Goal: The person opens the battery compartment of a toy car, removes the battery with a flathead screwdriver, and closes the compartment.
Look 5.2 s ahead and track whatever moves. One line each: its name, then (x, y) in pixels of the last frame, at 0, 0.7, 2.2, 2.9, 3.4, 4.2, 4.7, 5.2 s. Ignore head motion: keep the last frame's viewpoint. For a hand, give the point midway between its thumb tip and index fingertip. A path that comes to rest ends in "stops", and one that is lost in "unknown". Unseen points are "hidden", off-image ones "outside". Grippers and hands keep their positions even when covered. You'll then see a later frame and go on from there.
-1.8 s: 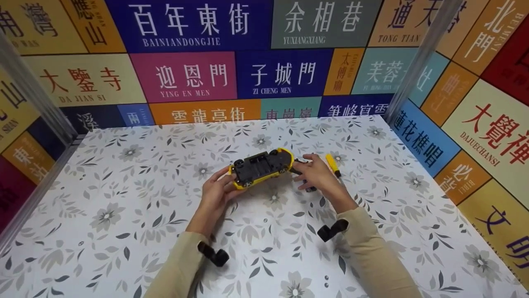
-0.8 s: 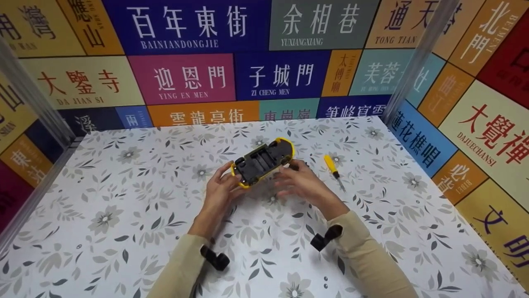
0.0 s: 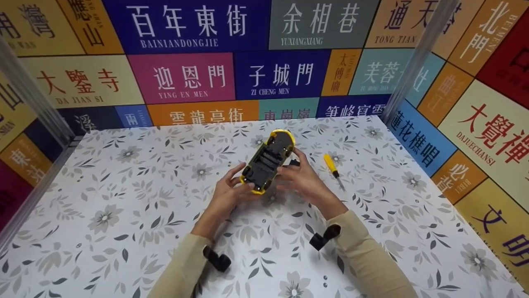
yellow toy car: (268, 161) (270, 164) (261, 182) (261, 185) (257, 188) stops
right hand: (290, 153) (294, 152) (278, 172) (277, 174) (289, 162) (309, 148) (308, 156) (308, 161)

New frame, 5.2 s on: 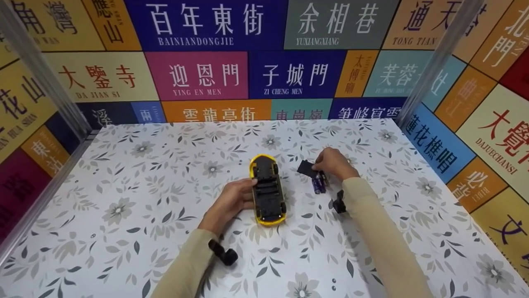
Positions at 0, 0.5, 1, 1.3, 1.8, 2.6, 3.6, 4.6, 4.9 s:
black battery cover: (308, 169) (308, 165) (298, 156) (296, 151) (290, 155) (273, 175) (268, 189) stops
right hand: (319, 163) (320, 154) (311, 146) (311, 141) (306, 144) (286, 161) (278, 175) (279, 176) (282, 173)

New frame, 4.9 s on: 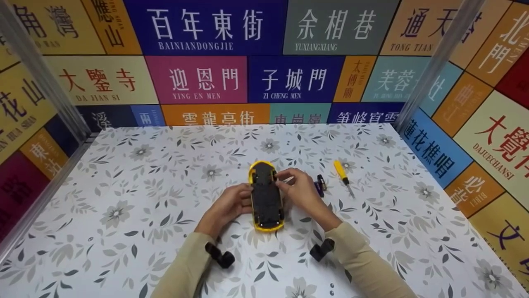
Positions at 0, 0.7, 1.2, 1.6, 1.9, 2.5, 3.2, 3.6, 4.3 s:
left hand: (261, 185) (261, 183) (261, 184) (261, 183) (262, 185) (262, 183) (256, 174) stops

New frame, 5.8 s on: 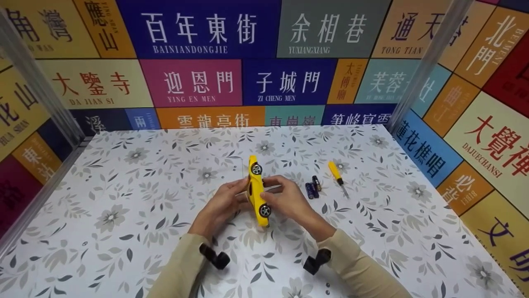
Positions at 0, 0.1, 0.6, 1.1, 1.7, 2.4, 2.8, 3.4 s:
yellow toy car: (258, 191) (258, 191) (259, 188) (260, 188) (259, 189) (260, 189) (255, 184) (248, 186)
left hand: (258, 176) (258, 175) (253, 175) (252, 177) (252, 176) (253, 177) (250, 175) (244, 178)
right hand: (266, 183) (267, 182) (273, 179) (276, 173) (272, 175) (274, 178) (270, 176) (262, 177)

